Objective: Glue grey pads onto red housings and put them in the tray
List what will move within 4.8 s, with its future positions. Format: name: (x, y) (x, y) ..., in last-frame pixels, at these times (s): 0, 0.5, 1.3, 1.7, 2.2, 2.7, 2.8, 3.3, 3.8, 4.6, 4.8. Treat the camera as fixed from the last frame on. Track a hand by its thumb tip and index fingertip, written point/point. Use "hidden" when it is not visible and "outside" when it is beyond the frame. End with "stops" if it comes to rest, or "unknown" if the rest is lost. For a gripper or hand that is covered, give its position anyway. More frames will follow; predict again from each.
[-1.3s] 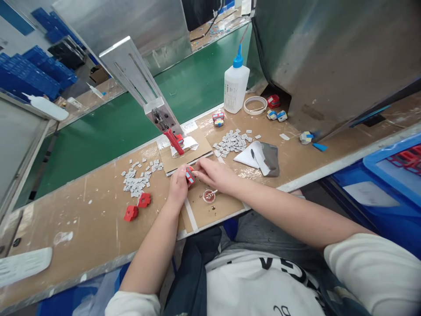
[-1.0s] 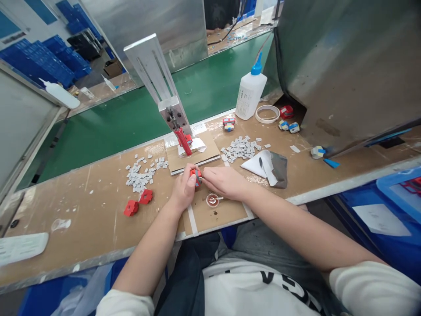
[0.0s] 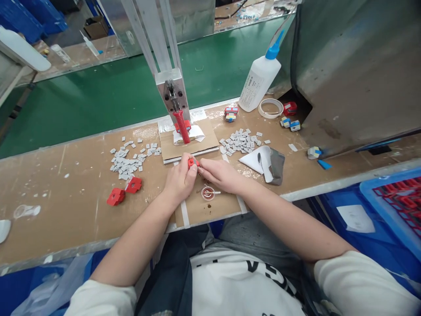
red plastic housing: (193, 163) (195, 169) (193, 167) (194, 170) (194, 169) (195, 171) (195, 171) (194, 171) (187, 165) (193, 168) (195, 170)
thin glue applicator stick: (215, 193) (215, 193) (215, 193) (215, 193) (215, 193) (215, 193) (215, 193) (215, 193) (215, 193) (214, 195) (217, 172)
left hand: (194, 165)/(194, 163) (199, 174)/(197, 166) (197, 173)/(196, 166) (198, 178)/(197, 168) (198, 178)/(196, 167) (199, 178)/(196, 169) (199, 178)/(196, 170) (199, 176)/(195, 169) (191, 170)/(190, 160) (203, 181)/(199, 162) (205, 183)/(202, 166)
right hand: (198, 170)/(202, 176) (201, 176)/(203, 178) (200, 173)/(204, 178) (201, 176)/(205, 181) (202, 176)/(205, 180) (202, 177)/(206, 182) (202, 178)/(206, 183) (203, 175)/(208, 181) (210, 183)/(220, 185) (219, 189)/(234, 194) (222, 169)/(234, 178)

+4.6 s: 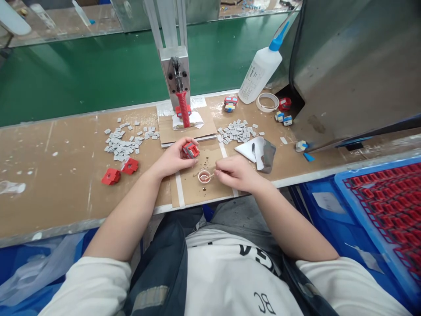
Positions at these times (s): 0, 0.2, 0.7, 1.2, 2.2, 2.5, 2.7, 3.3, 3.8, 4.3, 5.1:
red plastic housing: (191, 151) (192, 154) (194, 155) (194, 155) (194, 154) (193, 152) (192, 150) (191, 145) (189, 145) (183, 143) (197, 147)
thin glue applicator stick: (210, 176) (215, 154) (206, 151) (207, 152) (211, 158) (208, 176) stops
blue, cream and grey toy part: (279, 117) (279, 117) (279, 117) (279, 117) (279, 117) (279, 117) (279, 117) (279, 113) (271, 115) (209, 131) (203, 145)
left hand: (201, 164)/(197, 147) (202, 167)/(199, 151) (204, 167)/(201, 153) (205, 166)/(200, 154) (204, 166)/(202, 152) (203, 162)/(195, 145) (202, 161)/(194, 146) (201, 151)/(199, 137) (201, 156)/(197, 139) (196, 153)/(189, 133) (208, 153)/(198, 140)
right hand: (215, 171)/(229, 177) (220, 152)/(230, 162) (211, 148)/(223, 157) (213, 151)/(223, 158) (215, 154)/(227, 162) (207, 172)/(220, 178) (218, 162)/(228, 171) (283, 118)/(278, 116) (264, 124)/(264, 117) (209, 119)/(203, 133) (201, 129)/(210, 146)

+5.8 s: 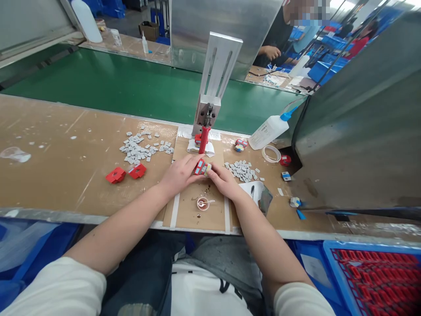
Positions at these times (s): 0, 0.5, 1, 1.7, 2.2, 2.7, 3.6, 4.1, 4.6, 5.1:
red plastic housing: (200, 168) (201, 168) (167, 141) (174, 143) (190, 135) (196, 137) (195, 138) (197, 138) stops
blue, cream and grey toy part: (207, 168) (203, 173) (174, 147) (178, 147) (195, 139) hidden hidden hidden hidden hidden
assembled red, blue and cream toy: (199, 139) (199, 139) (199, 139) (201, 140) (231, 166) (231, 170) (231, 168) (231, 167) (236, 141) (231, 139)
red press lever: (204, 140) (204, 140) (211, 114) (225, 68) (225, 68) (220, 76) (205, 141) stops
left hand: (205, 176)/(205, 155) (204, 176)/(206, 156) (187, 150)/(173, 137) (179, 141)/(178, 131) (201, 142)/(196, 129) (203, 143)/(199, 130) (200, 145)/(201, 131) (193, 138)/(199, 131) (186, 129)/(190, 124) (142, 175)/(141, 169)
right hand: (206, 170)/(207, 175) (199, 175)/(201, 181) unknown

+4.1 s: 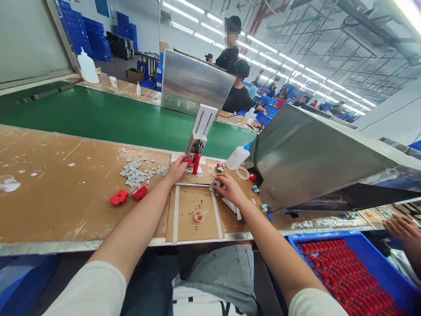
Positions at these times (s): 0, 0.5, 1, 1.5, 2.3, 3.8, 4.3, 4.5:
red plastic housing: (139, 192) (139, 192) (143, 191) (196, 186) (193, 189) (191, 188) stops
assembled red, blue and cream toy: (216, 183) (218, 163) (214, 161) stops
left hand: (187, 161)/(190, 156) (183, 155)/(185, 151) (145, 194)/(144, 189) (202, 192)/(201, 183) (199, 177)/(193, 193) (195, 177)/(195, 187) stops
right hand: (214, 183)/(212, 178) (219, 170)/(216, 168) (226, 212)/(224, 216) (199, 210)/(206, 217) (206, 206)/(219, 213) (215, 173)/(216, 175) (201, 184)/(196, 183) (199, 186)/(197, 185)

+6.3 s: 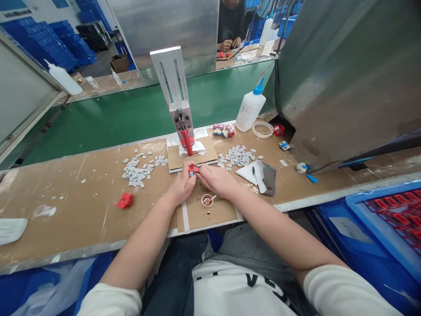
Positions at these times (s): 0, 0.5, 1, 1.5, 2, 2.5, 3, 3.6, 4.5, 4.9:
thin glue applicator stick: (212, 198) (212, 198) (212, 198) (212, 198) (212, 198) (211, 196) (209, 194) (205, 172) (203, 175) (202, 176)
left hand: (194, 175)/(195, 167) (197, 178)/(196, 168) (197, 179)/(195, 170) (196, 177)/(196, 169) (198, 180)/(195, 169) (187, 169)/(194, 172) (197, 163)/(199, 173) (199, 165)/(199, 175) stops
right hand: (196, 176)/(199, 178) (198, 177)/(200, 181) (198, 179)/(201, 184) (198, 176)/(201, 180) (198, 179)/(201, 181) (210, 199)/(222, 197) (207, 192)/(223, 193) (208, 164)/(219, 173) (205, 167)/(216, 176) (205, 168)/(215, 177)

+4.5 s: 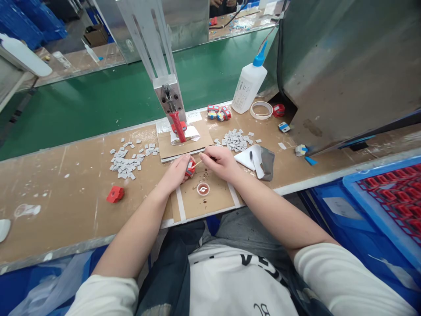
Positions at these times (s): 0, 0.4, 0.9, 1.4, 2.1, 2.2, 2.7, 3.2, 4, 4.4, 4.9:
red plastic housing: (190, 168) (190, 168) (190, 167) (189, 167) (183, 164) (182, 164) (182, 162) (178, 160) (185, 162) (182, 162) (181, 175)
thin glue applicator stick: (197, 163) (196, 165) (198, 158) (197, 164) (206, 184) stops
blue, cream and grey toy part: (301, 150) (301, 150) (301, 150) (301, 150) (302, 147) (302, 146) (292, 149) (231, 150) (173, 171) (166, 171) (150, 189)
left hand: (194, 152)/(194, 164) (194, 151)/(194, 164) (191, 153)/(194, 164) (192, 150)/(193, 163) (185, 154)/(188, 160) (184, 156)/(188, 160) (181, 150)/(188, 155) (166, 153)/(184, 153) (188, 168)/(193, 156) (190, 170)/(184, 153) (189, 178)/(182, 167)
right hand: (198, 155)/(211, 163) (198, 156)/(210, 165) (201, 150)/(213, 160) (199, 154)/(212, 163) (273, 147)/(271, 147) (295, 152)/(291, 146) (296, 154)/(285, 149) (239, 149)/(233, 137) (192, 156)/(187, 150) (193, 164)/(191, 154) (197, 175)/(175, 172)

